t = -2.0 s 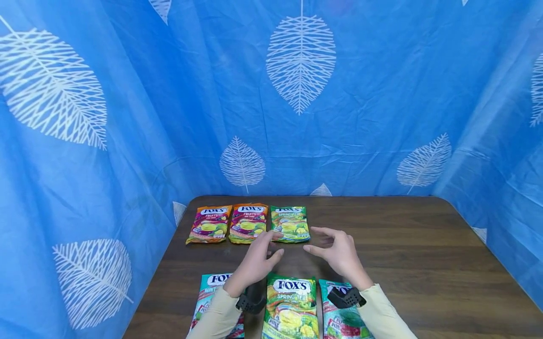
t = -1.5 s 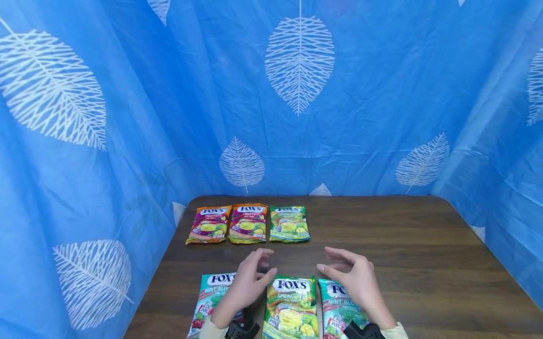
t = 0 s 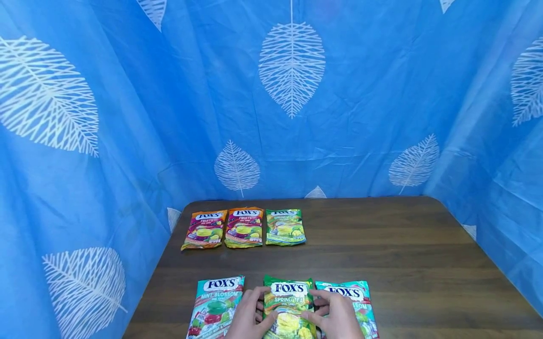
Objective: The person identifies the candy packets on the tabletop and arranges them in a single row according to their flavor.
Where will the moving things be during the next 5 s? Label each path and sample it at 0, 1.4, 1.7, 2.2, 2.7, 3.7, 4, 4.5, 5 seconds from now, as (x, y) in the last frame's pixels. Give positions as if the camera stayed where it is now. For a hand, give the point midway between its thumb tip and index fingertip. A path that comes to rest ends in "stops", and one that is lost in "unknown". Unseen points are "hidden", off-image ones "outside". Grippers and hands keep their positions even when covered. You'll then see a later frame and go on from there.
green Fox's Spring Tea candy packet: (288, 309) (287, 309) (287, 310) (289, 309) (295, 307) (316, 282) (319, 273) (326, 253) (329, 238)
left hand: (277, 302) (278, 304) (277, 304) (280, 302) (285, 297) (304, 272) (308, 263) (316, 244) (319, 230)
right hand: (305, 306) (302, 310) (301, 310) (303, 309) (309, 304) (330, 280) (335, 270) (343, 250) (346, 235)

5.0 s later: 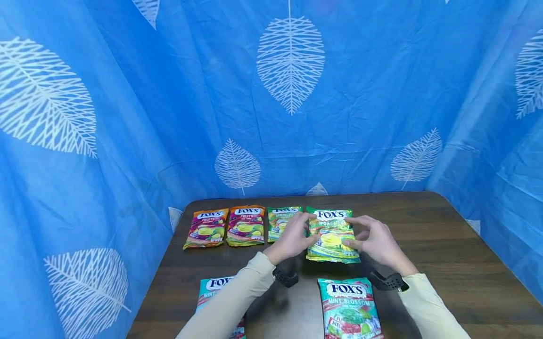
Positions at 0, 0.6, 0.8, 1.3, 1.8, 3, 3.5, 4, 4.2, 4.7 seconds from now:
green Fox's Spring Tea candy packet: (331, 235) (333, 223) (333, 221) (331, 223) stops
left hand: (321, 228) (324, 216) (324, 214) (322, 216) (320, 216) (318, 220) (324, 219) (333, 225) (334, 233) (326, 253)
right hand: (347, 233) (347, 220) (346, 219) (344, 220) (341, 220) (342, 222) (345, 221) (348, 225) (351, 232) (365, 253)

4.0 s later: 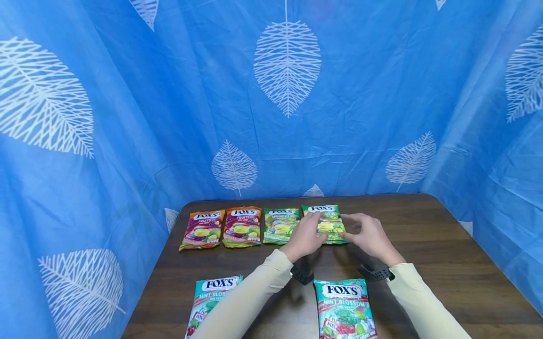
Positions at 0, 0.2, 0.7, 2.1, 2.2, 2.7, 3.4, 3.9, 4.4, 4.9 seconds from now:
left hand: (329, 226) (330, 234) (321, 254) (327, 311) (328, 312) (332, 315) (335, 316) (336, 316) (336, 315) (340, 312)
right hand: (344, 226) (346, 233) (360, 254) (363, 302) (361, 305) (359, 311) (357, 311) (357, 310) (358, 310) (363, 309)

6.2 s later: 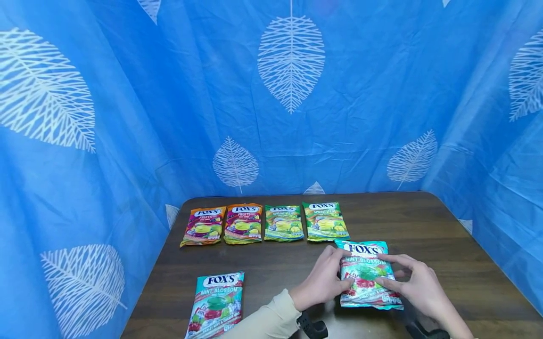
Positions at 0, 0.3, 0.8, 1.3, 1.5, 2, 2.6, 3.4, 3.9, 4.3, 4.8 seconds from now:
teal Fox's Mint Blossom candy packet: (367, 275) (371, 263) (373, 246) (373, 233) (374, 230) (371, 223) stops
left hand: (356, 269) (359, 258) (363, 241) (364, 228) (365, 226) (360, 221) (359, 220) (358, 223) (358, 226) (361, 224) (369, 227)
right hand: (380, 268) (383, 257) (386, 241) (386, 230) (386, 228) (382, 221) (381, 220) (380, 221) stops

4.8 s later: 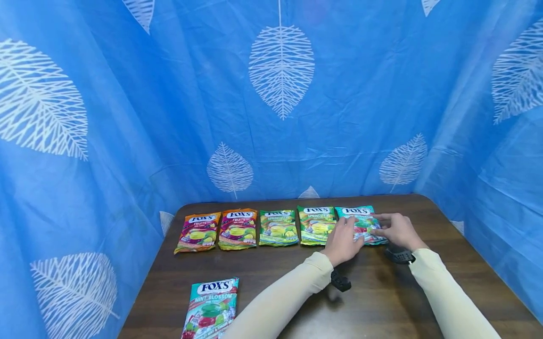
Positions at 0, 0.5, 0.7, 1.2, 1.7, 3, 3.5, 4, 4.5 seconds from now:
left hand: (363, 229) (342, 239) (332, 247) (308, 258) (286, 270) (196, 306) stops
right hand: (376, 226) (367, 229) (357, 233) (333, 255) (304, 282) (247, 305) (234, 304) (229, 304) (226, 305)

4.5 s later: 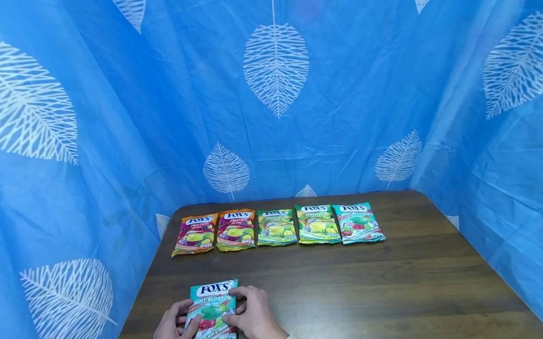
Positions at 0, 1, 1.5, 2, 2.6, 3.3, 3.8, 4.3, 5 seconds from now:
teal Fox's Mint Blossom candy packet: (212, 310) (217, 308) (229, 307) (248, 307) (280, 308) (320, 307) (342, 299) (356, 285) (378, 263)
left hand: (197, 312) (202, 309) (216, 308) (235, 306) (269, 306) (309, 303) (329, 293) (343, 279) (364, 258)
right hand: (225, 307) (229, 304) (242, 304) (261, 304) (297, 304) (338, 303) (359, 294) (375, 279) (398, 256)

